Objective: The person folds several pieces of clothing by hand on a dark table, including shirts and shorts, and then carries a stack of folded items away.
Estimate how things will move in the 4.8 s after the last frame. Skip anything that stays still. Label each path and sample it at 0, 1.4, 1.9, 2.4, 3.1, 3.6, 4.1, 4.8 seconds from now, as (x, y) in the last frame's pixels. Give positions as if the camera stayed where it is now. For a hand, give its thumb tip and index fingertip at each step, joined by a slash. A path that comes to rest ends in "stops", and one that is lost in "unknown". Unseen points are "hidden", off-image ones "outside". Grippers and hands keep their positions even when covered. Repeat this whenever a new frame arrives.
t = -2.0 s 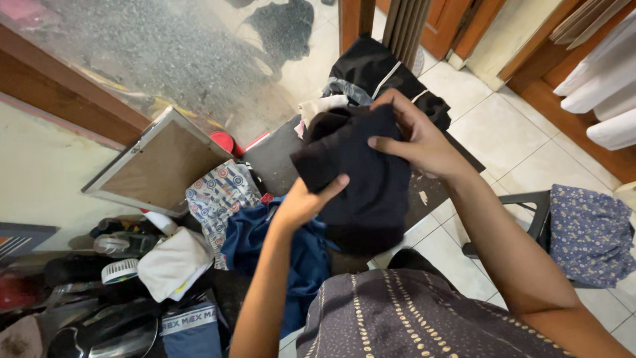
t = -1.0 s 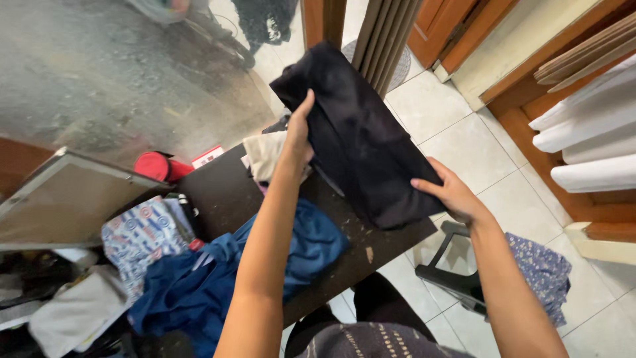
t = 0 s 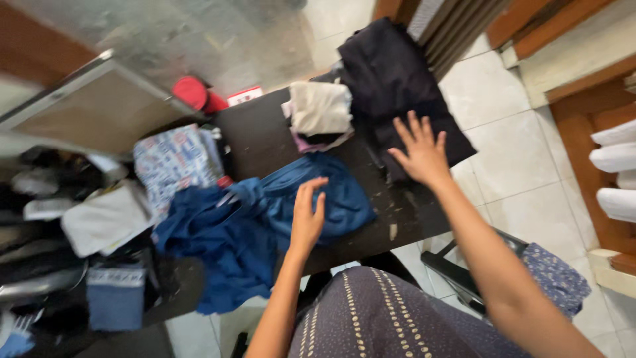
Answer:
blue Denver 15 jersey: (219, 244) (217, 260) (197, 294) (236, 288) (340, 267) (372, 267) (369, 295) (380, 315)
blue shorts: (328, 197) (299, 208) (272, 155) (261, 140) stops
left hand: (322, 193)/(324, 179) (177, 273)/(171, 265) (139, 313)/(142, 305) (195, 305)/(197, 292) (243, 323)/(244, 313) (349, 310)/(351, 299) (330, 330)/(345, 331) outside
right hand: (389, 152)/(396, 119) (278, 216)/(279, 202) (270, 193)/(285, 180) (247, 299)/(243, 266) (401, 321)/(406, 309) (454, 305)/(431, 302) (432, 308)/(425, 302) (372, 330)/(356, 287)

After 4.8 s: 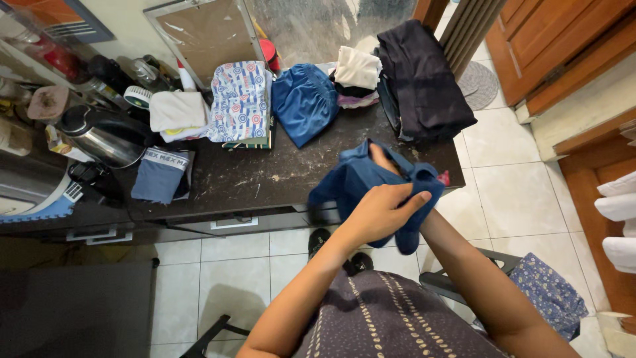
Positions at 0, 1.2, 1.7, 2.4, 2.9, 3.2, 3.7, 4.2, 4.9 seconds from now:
blue Denver 15 jersey: (378, 189) (370, 160) (395, 136) (411, 110) (361, 101) (337, 102) (308, 53) (299, 80) (327, 81)
left hand: (429, 195)/(411, 202) (311, 122)/(309, 123) (356, 140)/(363, 139) (305, 96)/(321, 91) (258, 63)/(277, 67) (238, 47)/(246, 37) (310, 42)/(331, 23) outside (316, 67)/(321, 72)
right hand: (373, 166)/(367, 141) (417, 157)/(403, 129) (372, 154)/(386, 116) (514, 119)/(487, 112) (480, 115)/(475, 104) (466, 115)/(478, 108) (349, 115)/(359, 97) (318, 84)/(317, 83) (362, 59)/(349, 67)

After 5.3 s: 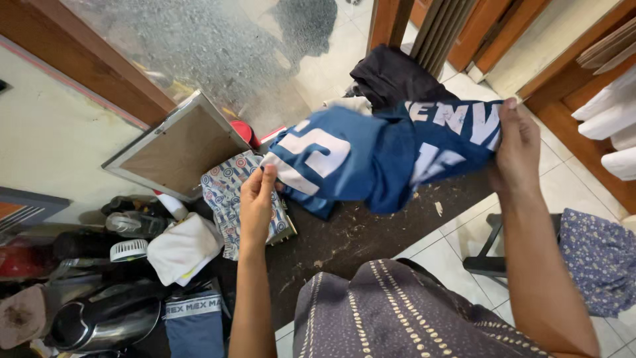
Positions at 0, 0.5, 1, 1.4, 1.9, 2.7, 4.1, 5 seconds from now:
blue Denver 15 jersey: (378, 154) (400, 146) (441, 157) (436, 160) (356, 176) (476, 159) (437, 178) (398, 211)
left hand: (273, 170)/(285, 179) (325, 160)/(321, 165) (276, 136)/(290, 144) (404, 215)/(396, 196) (362, 134)/(365, 135) (488, 141)/(489, 123) (330, 227)/(323, 226) (289, 287)/(288, 287)
right hand: (512, 101)/(492, 116) (449, 92)/(429, 88) (529, 97)/(518, 99) (496, 83)/(485, 77) (402, 177)/(394, 174) (537, 92)/(520, 93) (618, 113)/(613, 86) (595, 102)/(601, 92)

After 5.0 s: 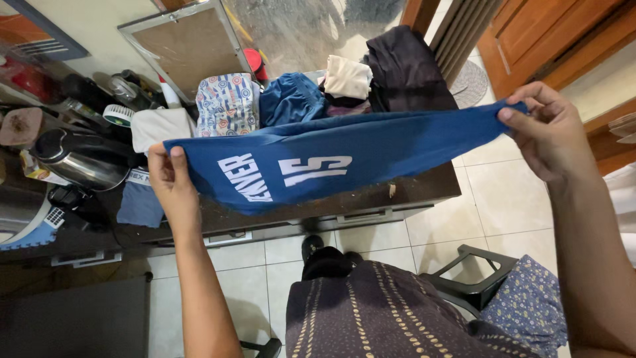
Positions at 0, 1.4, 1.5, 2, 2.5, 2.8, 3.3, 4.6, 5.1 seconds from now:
blue Denver 15 jersey: (323, 159) (307, 175) (310, 177) (308, 175) (284, 115) (282, 122) (301, 163) (311, 187) (308, 180)
left hand: (177, 147)/(181, 152) (226, 237)/(211, 235) (229, 234)/(216, 237) (229, 232)/(231, 238) (129, 114)/(135, 121) (97, 135)/(83, 126) (132, 112)/(132, 104) (223, 214)/(227, 210) (228, 185)/(220, 175)
right hand: (506, 111)/(512, 102) (389, 216)/(401, 209) (384, 219)/(399, 215) (394, 212)/(395, 212) (410, 78)/(418, 81) (435, 114)/(435, 103) (449, 85)/(442, 88) (406, 187)/(400, 186) (374, 140)/(377, 127)

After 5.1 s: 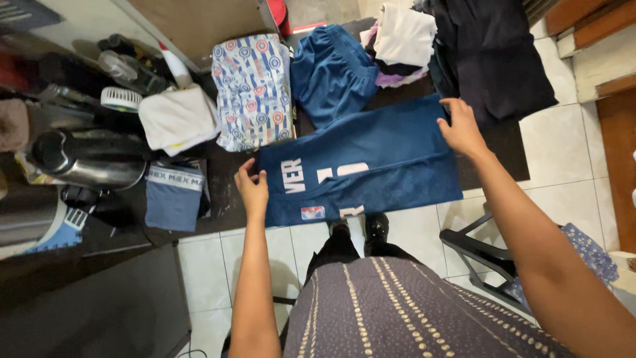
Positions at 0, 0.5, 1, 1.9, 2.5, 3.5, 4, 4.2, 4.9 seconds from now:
blue Denver 15 jersey: (358, 167) (361, 160) (355, 179) (350, 175) (291, 190) (291, 190) (301, 193) (304, 192) (357, 175)
blue shorts: (333, 75) (333, 75) (333, 75) (321, 65) (354, 131) (404, 171) (395, 166) (395, 167) hidden
left hand: (263, 173)/(252, 162) (267, 158)/(262, 154) (260, 181)/(262, 175) (256, 196)/(261, 188) (307, 148)/(341, 147) (356, 196)/(356, 193) (358, 185)/(348, 182) (350, 178)/(342, 176) (333, 177)/(341, 172)
right hand: (440, 120)/(445, 103) (431, 109)/(428, 94) (455, 173)/(451, 165) (336, 85)/(348, 86) (397, 142)/(387, 128) (441, 156)/(443, 148) (427, 155)/(455, 145) (428, 154)/(450, 150) (400, 167)/(414, 142)

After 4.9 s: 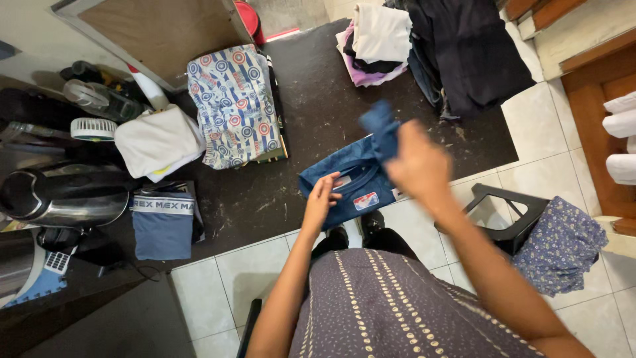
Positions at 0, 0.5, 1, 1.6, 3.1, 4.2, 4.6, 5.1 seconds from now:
blue Denver 15 jersey: (358, 174) (353, 173) (348, 183) (348, 182) (337, 183) (199, 76) (197, 79) (193, 86)
left hand: (330, 180)/(336, 174) (323, 186)/(314, 179) (325, 191)/(295, 168) (315, 175)/(302, 173) (308, 179)/(328, 172) (181, 93)/(177, 84) (195, 106)/(151, 71) (317, 116)/(321, 84)
right hand: (397, 161)/(407, 134) (321, 231)/(316, 200) (373, 161)/(361, 141) (367, 143)/(372, 130) (379, 212)/(376, 188) (243, 89)/(251, 65) (268, 110)/(277, 95) (407, 174)/(404, 166)

